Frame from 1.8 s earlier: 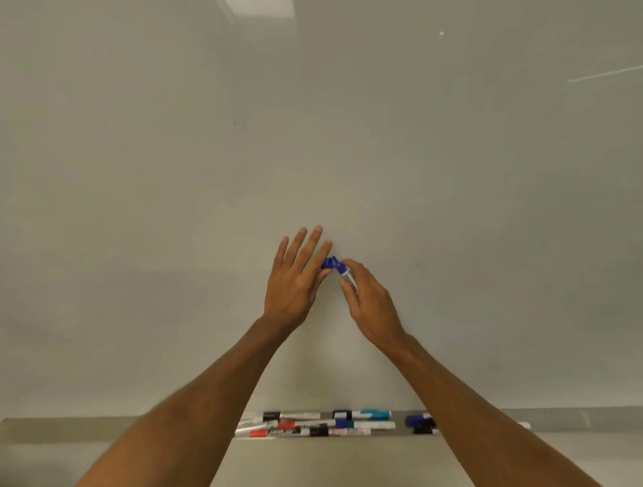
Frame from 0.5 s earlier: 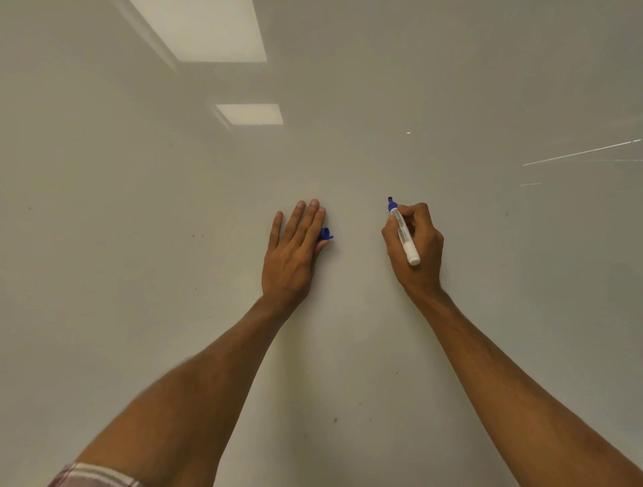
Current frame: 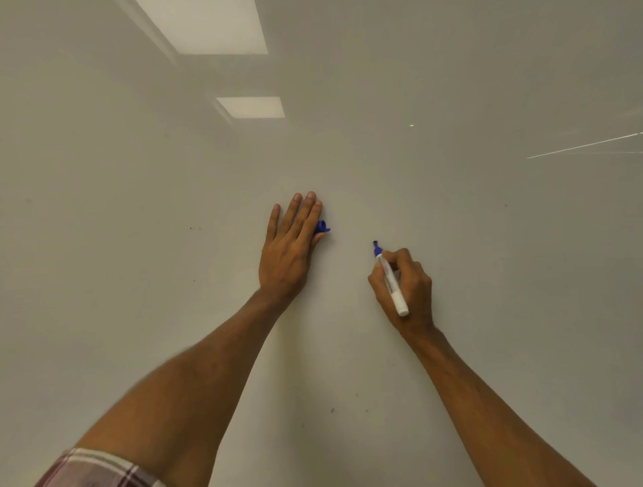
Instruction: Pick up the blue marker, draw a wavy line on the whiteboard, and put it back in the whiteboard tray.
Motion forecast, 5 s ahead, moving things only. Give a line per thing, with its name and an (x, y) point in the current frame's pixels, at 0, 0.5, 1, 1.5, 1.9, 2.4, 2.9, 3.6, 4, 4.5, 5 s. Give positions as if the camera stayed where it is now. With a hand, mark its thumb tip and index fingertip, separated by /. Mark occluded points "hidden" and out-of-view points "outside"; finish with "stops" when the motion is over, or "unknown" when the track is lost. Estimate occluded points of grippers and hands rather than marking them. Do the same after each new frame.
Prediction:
blue marker with white barrel: (391, 281) (420, 316) (423, 349) (410, 433) outside outside outside outside outside outside outside
left hand: (320, 230)/(313, 200) (322, 237)/(318, 209) (355, 348)/(356, 319) (371, 413)/(377, 382) (413, 479)/(414, 468) outside outside outside outside outside outside
right hand: (380, 261)/(385, 265) (400, 296)/(408, 284) (411, 350)/(405, 335) (405, 430)/(400, 407) (436, 486)/(430, 467) outside outside outside outside outside outside

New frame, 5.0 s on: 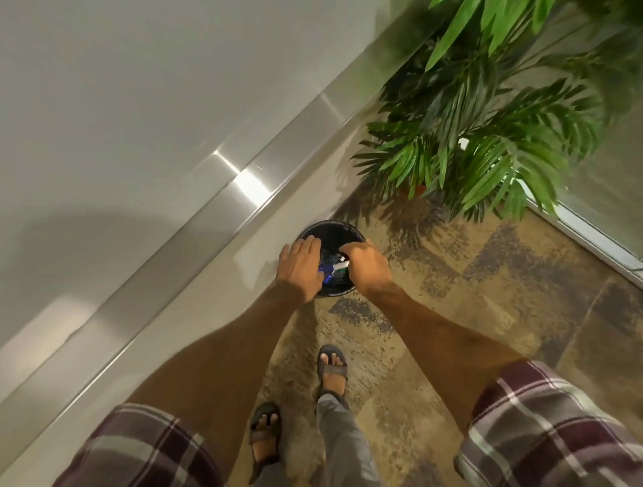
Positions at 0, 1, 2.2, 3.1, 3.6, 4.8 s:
blue marker with white barrel: (339, 266) (278, 396) hidden hidden hidden hidden
left hand: (320, 268)/(316, 234) (224, 328)/(204, 270) unknown
right hand: (358, 262)/(343, 243) (229, 328)/(253, 276) unknown

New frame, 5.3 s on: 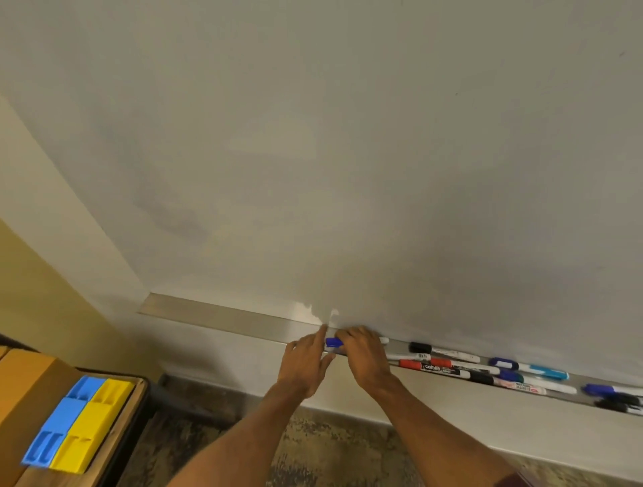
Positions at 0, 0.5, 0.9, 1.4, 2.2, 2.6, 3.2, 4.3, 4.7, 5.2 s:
blue marker with red-printed white barrel: (356, 341) (375, 346) (414, 346) (526, 292) outside outside outside outside outside (640, 202)
left hand: (334, 350)/(324, 324) (345, 339)/(348, 335) (384, 346)/(387, 330) (490, 284)/(490, 250) outside outside outside outside (622, 138)/outside (547, 181)/(629, 130)
right hand: (337, 348)/(335, 329) (358, 350)/(353, 329) (400, 354)/(393, 327) (526, 299)/(521, 284) unknown

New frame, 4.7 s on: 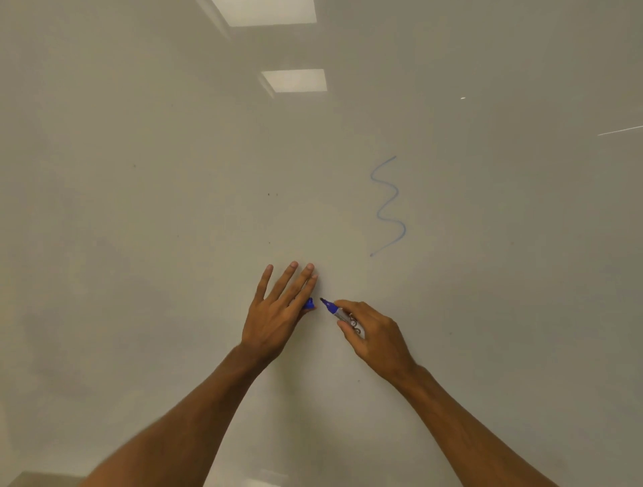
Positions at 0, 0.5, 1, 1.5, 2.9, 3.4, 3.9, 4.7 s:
blue marker with red-printed white barrel: (346, 318) (327, 334) (323, 371) (368, 461) outside outside stops
left hand: (308, 302)/(310, 271) (291, 326)/(307, 298) (292, 375)/(301, 350) (346, 462)/(346, 446) outside outside outside outside
right hand: (337, 320)/(336, 300) (320, 338)/(316, 320) (313, 373)/(311, 361) (357, 460)/(354, 444) outside outside outside outside

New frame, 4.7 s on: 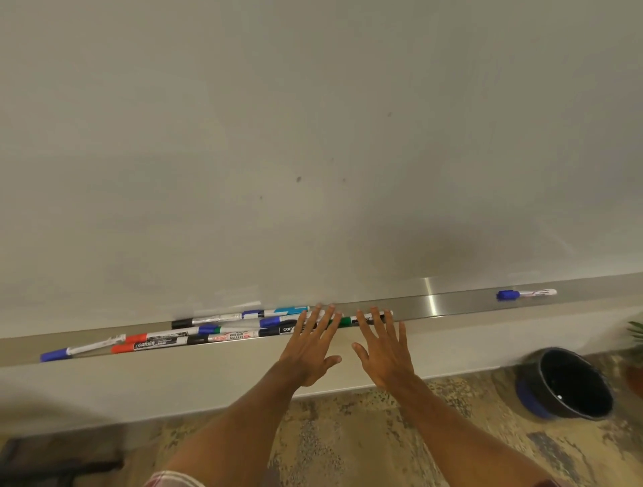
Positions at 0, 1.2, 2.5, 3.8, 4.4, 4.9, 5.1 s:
slim blue marker with white barrel: (82, 348) (82, 348) (83, 344) outside outside outside outside
left hand: (344, 353)/(340, 310) (75, 374)/(87, 336) (41, 362)/(57, 352) outside outside outside outside
right hand: (350, 352)/(364, 322) (108, 364)/(118, 329) (38, 358)/(43, 345) outside unknown

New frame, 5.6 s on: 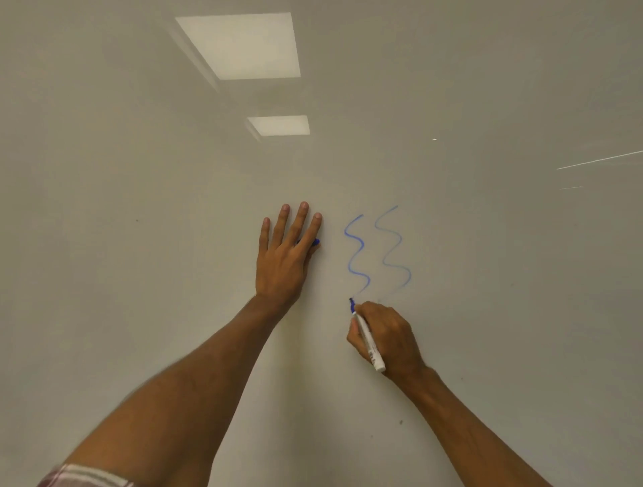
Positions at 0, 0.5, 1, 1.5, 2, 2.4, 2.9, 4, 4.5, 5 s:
slim blue marker with white barrel: (367, 336) (336, 340) (325, 394) (319, 417) (321, 449) (318, 468) outside outside outside outside
left hand: (314, 243)/(312, 215) (308, 333)/(303, 303) (296, 383)/(294, 350) (286, 416)/(305, 380) (282, 473)/(292, 432) outside/(292, 454) outside outside outside outside
right hand: (363, 315)/(363, 319) (346, 348)/(331, 324) (324, 390)/(321, 380) (316, 413)/(310, 405) (308, 447)/(305, 440) (304, 469)/(303, 451) outside outside outside outside

